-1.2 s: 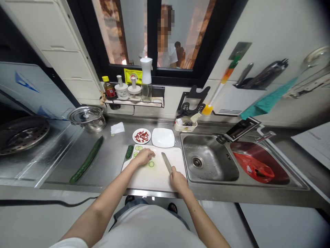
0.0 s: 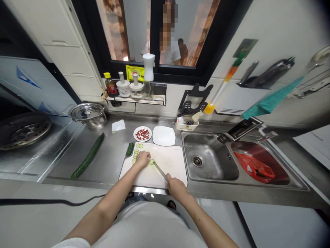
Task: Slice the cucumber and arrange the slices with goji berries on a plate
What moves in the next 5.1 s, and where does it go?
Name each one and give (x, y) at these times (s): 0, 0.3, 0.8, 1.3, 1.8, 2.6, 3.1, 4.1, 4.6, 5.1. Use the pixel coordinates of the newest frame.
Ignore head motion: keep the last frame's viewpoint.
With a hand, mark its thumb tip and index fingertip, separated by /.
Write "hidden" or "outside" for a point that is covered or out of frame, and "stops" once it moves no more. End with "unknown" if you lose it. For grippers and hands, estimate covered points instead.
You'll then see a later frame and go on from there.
kitchen knife with black handle: (162, 173) (162, 173) (161, 171) (161, 171) (161, 170) (161, 169) (161, 168) (163, 172) (165, 170) (171, 166)
right hand: (172, 183)/(167, 178) (171, 183)/(166, 176) (169, 179)/(165, 176) (168, 178)/(164, 174) (168, 178)/(164, 174) (168, 174)/(165, 172) (167, 174)/(164, 172) (173, 184)/(169, 178) (172, 178)/(171, 177) (176, 173)/(175, 169)

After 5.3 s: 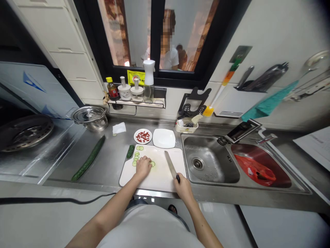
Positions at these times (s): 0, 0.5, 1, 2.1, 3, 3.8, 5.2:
kitchen knife with black handle: (172, 167) (170, 168) (170, 168) (169, 168) (170, 168) (170, 167) (166, 178)
round cucumber slice: (153, 164) (153, 164) (150, 166) (137, 155) hidden hidden hidden
round cucumber slice: (141, 148) (141, 148) (141, 148) (141, 148) (142, 148) (150, 154) (151, 164)
left hand: (151, 163)/(151, 162) (152, 164)/(152, 162) (149, 166)/(149, 165) (138, 158)/(138, 155) (142, 148)/(140, 148) (148, 154)/(147, 153) (148, 161)/(148, 158)
right hand: (177, 178)/(174, 177) (176, 178)/(173, 176) (175, 178)/(174, 177) (173, 177)/(173, 174) (174, 177)/(173, 177) (173, 177)/(173, 176) (173, 188)/(175, 191)

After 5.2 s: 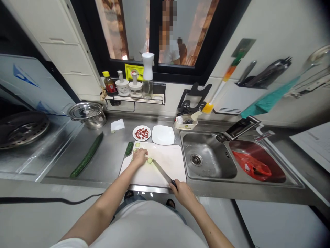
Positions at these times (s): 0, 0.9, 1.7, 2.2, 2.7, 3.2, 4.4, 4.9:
right hand: (172, 184)/(174, 187) (169, 185)/(172, 187) (169, 182)/(170, 185) (168, 180)/(169, 182) (169, 179)/(168, 181) (168, 181)/(169, 183) (167, 179)/(169, 181) (168, 177)/(170, 178)

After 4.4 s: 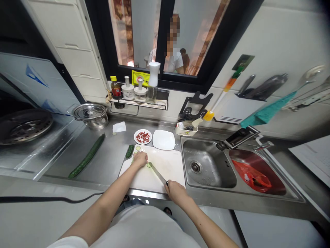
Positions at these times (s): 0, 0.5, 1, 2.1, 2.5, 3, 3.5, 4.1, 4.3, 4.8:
kitchen knife with black handle: (161, 177) (161, 177) (162, 175) (170, 172) (169, 170) stops
round cucumber slice: (149, 165) (149, 164) (149, 164) (150, 164) (150, 164) (151, 164) (141, 168) (132, 169) (132, 168) hidden
left hand: (147, 162)/(146, 160) (146, 161)/(146, 160) (147, 161)/(146, 160) (148, 162)/(148, 161) (149, 163)/(148, 163) (148, 163)/(148, 163) (142, 168)/(140, 169) (130, 168)/(129, 169) (129, 168)/(129, 169) (135, 156)/(135, 153)
right hand: (166, 185)/(168, 187) (167, 183)/(168, 184) (168, 181)/(169, 182) (173, 180)/(174, 184) stops

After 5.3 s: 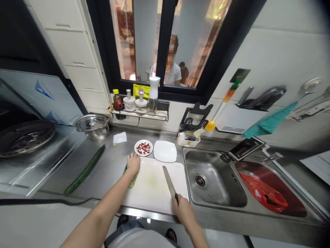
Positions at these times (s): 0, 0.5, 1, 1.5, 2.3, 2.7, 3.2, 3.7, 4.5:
kitchen knife with black handle: (170, 184) (170, 184) (170, 183) (170, 183) (164, 194) stops
round cucumber slice: (137, 158) (138, 157) (153, 175) (153, 178) stops
left hand: (138, 159)/(140, 158) (138, 157)/(140, 157) (150, 172)/(152, 173) (150, 174)/(151, 174) (149, 173)/(149, 173) stops
right hand: (175, 196)/(175, 199) (176, 197)/(175, 198) (175, 196)/(175, 198) (175, 196)/(174, 198) (170, 206)/(172, 209) stops

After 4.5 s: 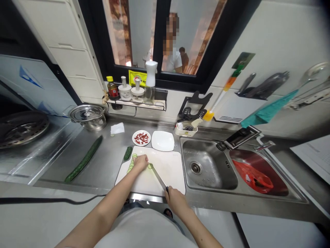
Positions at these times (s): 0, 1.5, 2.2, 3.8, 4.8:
right hand: (167, 191)/(168, 193) (166, 192)/(168, 193) (170, 186)/(170, 187) (172, 198)/(173, 199) unknown

